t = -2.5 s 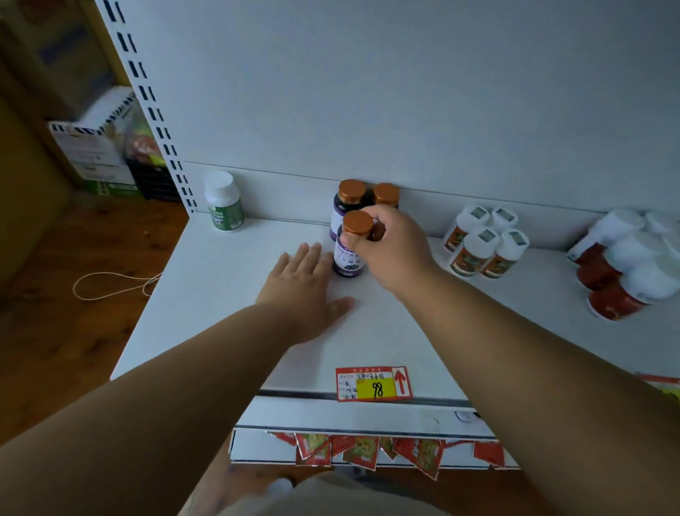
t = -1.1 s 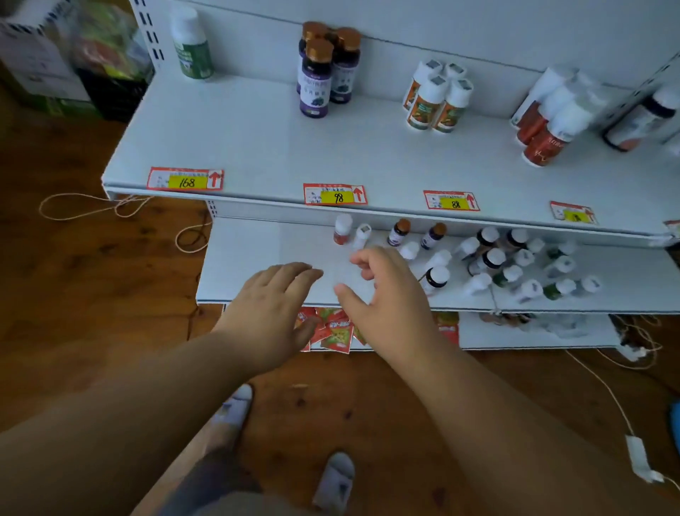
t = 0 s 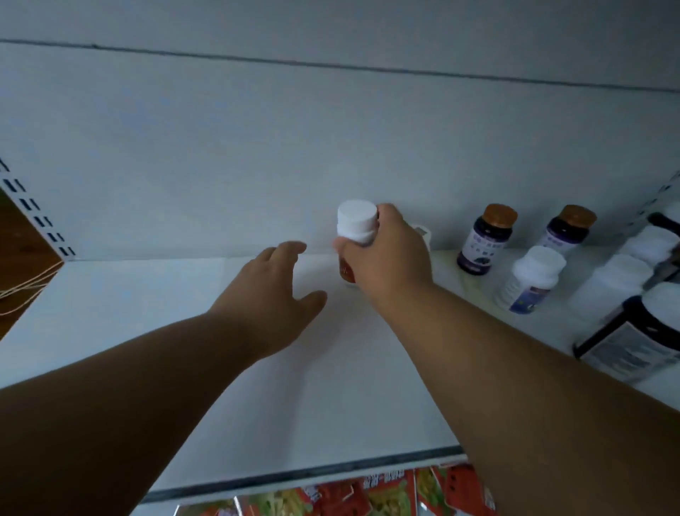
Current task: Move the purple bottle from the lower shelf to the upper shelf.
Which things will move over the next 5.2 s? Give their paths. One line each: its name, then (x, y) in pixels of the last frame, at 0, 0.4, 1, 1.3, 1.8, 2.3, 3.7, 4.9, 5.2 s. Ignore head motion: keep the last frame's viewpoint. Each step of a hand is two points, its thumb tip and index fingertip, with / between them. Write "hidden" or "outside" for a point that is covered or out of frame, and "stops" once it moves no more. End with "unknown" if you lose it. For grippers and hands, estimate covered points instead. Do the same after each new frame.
white bottle with red label: (356, 239) (373, 343) hidden hidden hidden hidden outside stops
white bottle with orange and green label: (422, 236) (422, 236) (422, 236) (422, 236) (422, 236) (422, 236) (422, 236) (422, 236) (417, 256)
left hand: (323, 291)/(302, 238) outside/(305, 344) unknown
right hand: (334, 235)/(363, 223) (385, 237)/(357, 278) unknown

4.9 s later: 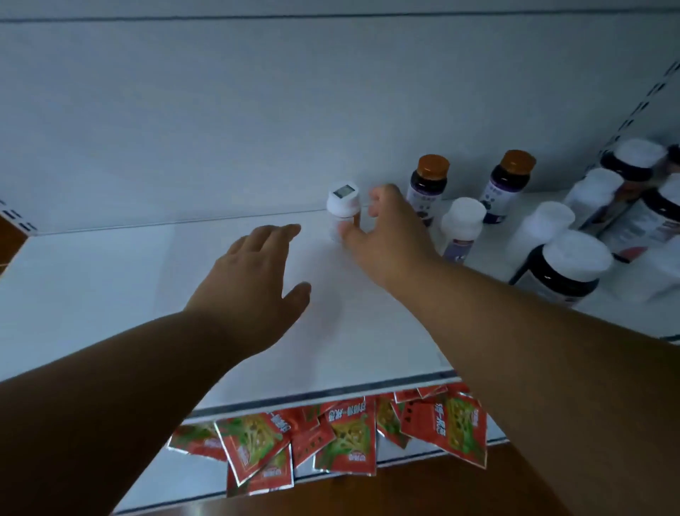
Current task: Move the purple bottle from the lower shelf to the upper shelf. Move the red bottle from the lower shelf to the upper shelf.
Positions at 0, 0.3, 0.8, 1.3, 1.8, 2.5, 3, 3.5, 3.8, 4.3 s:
white bottle with orange and green label: (344, 211) (343, 211) (421, 481) hidden hidden hidden hidden hidden hidden hidden
left hand: (309, 284)/(294, 222) (322, 271)/(302, 210) outside/(320, 405) unknown
right hand: (339, 220)/(368, 194) (324, 207)/(348, 195) (398, 356)/(375, 393) unknown

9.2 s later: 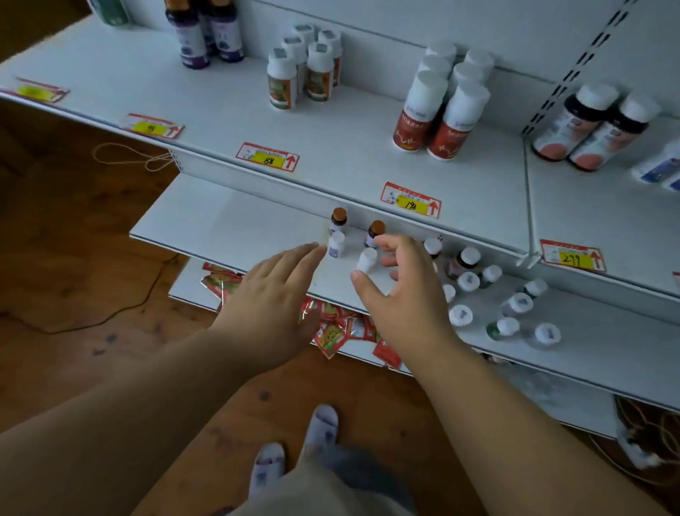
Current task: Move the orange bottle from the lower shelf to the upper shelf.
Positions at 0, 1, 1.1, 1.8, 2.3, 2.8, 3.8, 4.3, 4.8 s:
small white bottle with blue label: (336, 244) (328, 248) (318, 260) (401, 378) outside outside outside outside outside
left hand: (321, 309)/(322, 245) (304, 275)/(303, 246) (303, 280)/(300, 253) (356, 440)/(379, 338) outside outside (673, 212)/(638, 173) outside/(661, 189) (571, 344)/(523, 284)
right hand: (354, 270)/(373, 238) (323, 242)/(330, 243) (315, 249)/(321, 252) (434, 344)/(406, 344) outside outside outside outside (621, 293)/(616, 251)

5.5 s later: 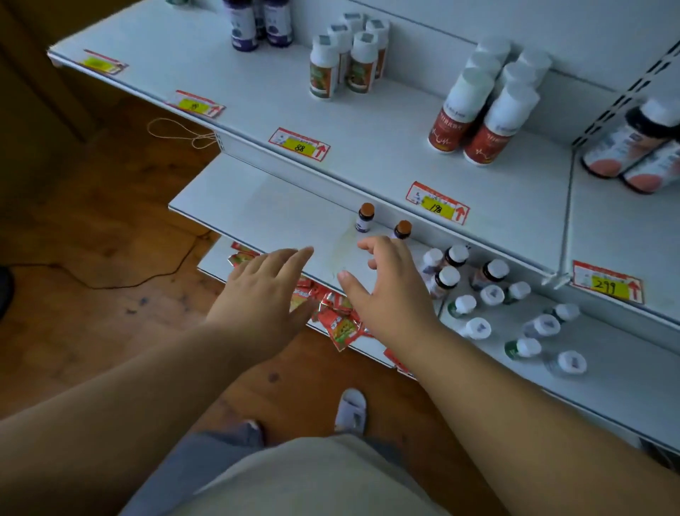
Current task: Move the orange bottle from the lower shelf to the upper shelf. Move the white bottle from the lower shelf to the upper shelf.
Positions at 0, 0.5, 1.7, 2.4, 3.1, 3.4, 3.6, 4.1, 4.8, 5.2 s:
purple bottle with copper cap: (364, 217) (364, 217) (316, 251) (184, 217) (221, 22) (251, 15) (262, 16) (263, 18) (263, 18) hidden
left hand: (320, 295)/(310, 240) (273, 252)/(278, 215) (296, 253)/(301, 232) (70, 210)/(142, 175) (191, 53)/(198, 14) (216, 19)/outside (222, 16)/outside (199, 33)/outside (260, 268)/(295, 217) (321, 280)/(347, 245)
right hand: (342, 268)/(358, 238) (301, 252)/(322, 242) (315, 232)/(312, 237) (171, 160)/(186, 185) outside outside outside outside (285, 230)/(318, 220) (342, 271)/(366, 269)

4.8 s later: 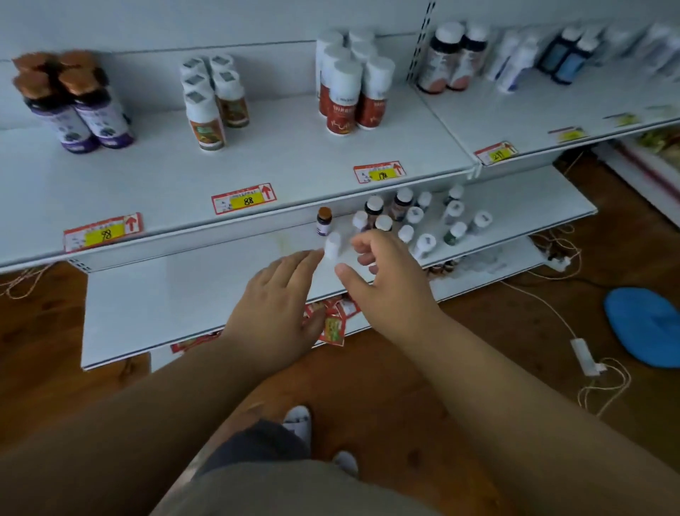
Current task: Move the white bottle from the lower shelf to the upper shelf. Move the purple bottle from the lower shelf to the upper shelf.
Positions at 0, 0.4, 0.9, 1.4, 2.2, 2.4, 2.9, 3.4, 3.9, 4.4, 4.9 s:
small white bottle with blue label: (333, 246) (333, 246) (333, 246) (334, 270) (501, 248) (532, 216) outside (642, 86) (584, 59) (555, 55) (606, 26)
left hand: (325, 312)/(319, 253) (338, 291)/(334, 251) (326, 278)/(320, 251) (333, 282)/(317, 261) (473, 283)/(449, 229) (527, 251)/(493, 192) outside/(622, 143) (638, 124)/(589, 96) (564, 84)/(553, 41) (547, 81)/(542, 32) (551, 120)/(537, 79)
right hand: (338, 263)/(348, 238) (350, 271)/(361, 256) (333, 249)/(344, 234) (330, 259)/(337, 258) (506, 207)/(473, 216) (545, 169)/(517, 180) outside/(673, 120) (628, 73)/(633, 69) (570, 64)/(570, 52) (543, 60)/(540, 42) (578, 65)/(581, 46)

